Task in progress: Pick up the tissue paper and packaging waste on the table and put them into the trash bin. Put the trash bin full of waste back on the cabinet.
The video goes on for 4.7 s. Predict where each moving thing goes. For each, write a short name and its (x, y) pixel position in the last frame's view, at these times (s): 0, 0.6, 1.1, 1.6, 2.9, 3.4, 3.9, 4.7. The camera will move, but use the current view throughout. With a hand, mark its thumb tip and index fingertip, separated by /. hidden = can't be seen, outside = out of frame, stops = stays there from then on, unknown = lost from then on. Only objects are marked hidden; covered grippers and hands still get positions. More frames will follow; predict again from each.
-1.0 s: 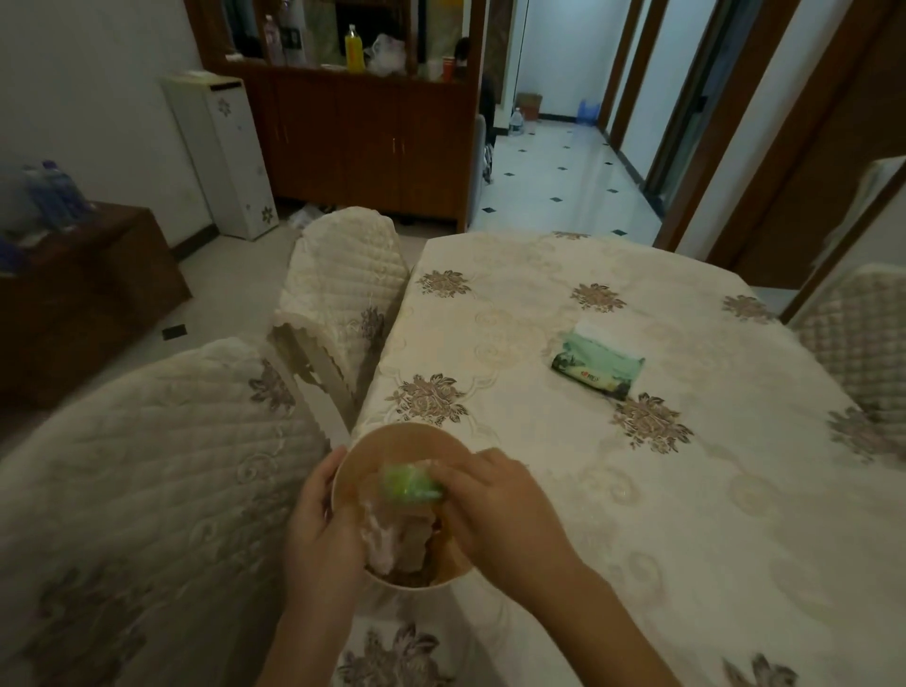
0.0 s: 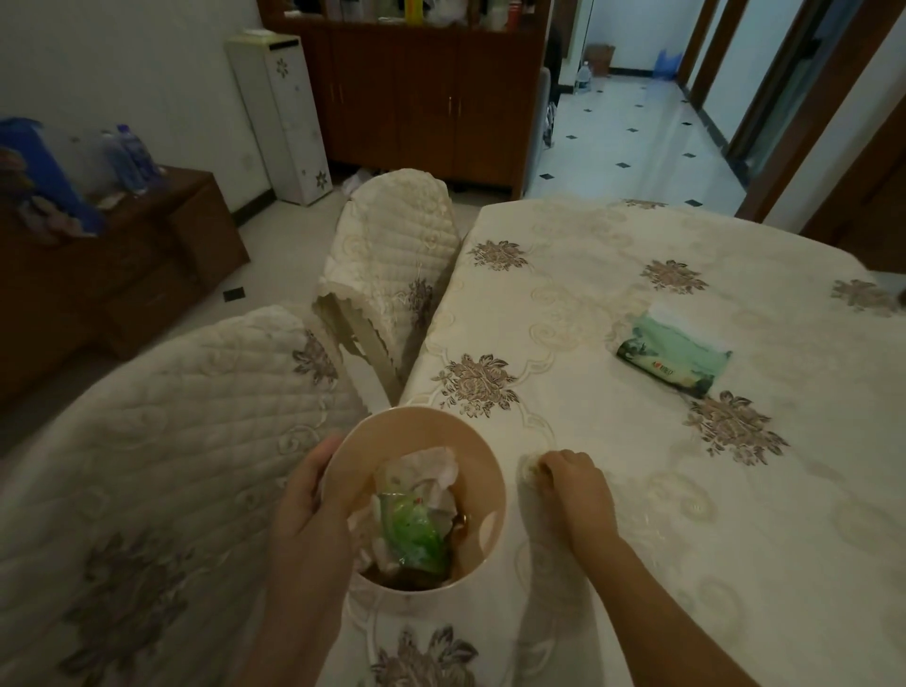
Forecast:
small beige trash bin: (413, 500) (418, 589) outside hidden outside outside outside outside
green plastic wrapper: (412, 534) (410, 635) outside hidden outside outside outside hidden
clear plastic wrapper: (537, 470) (412, 566) outside hidden outside outside outside hidden
left hand: (361, 462)/(357, 433) (369, 529)/(368, 479) (89, 669)/(77, 613) unknown
right hand: (547, 499)/(545, 487) (424, 524)/(418, 485) (284, 595)/(291, 501) outside outside outside outside outside

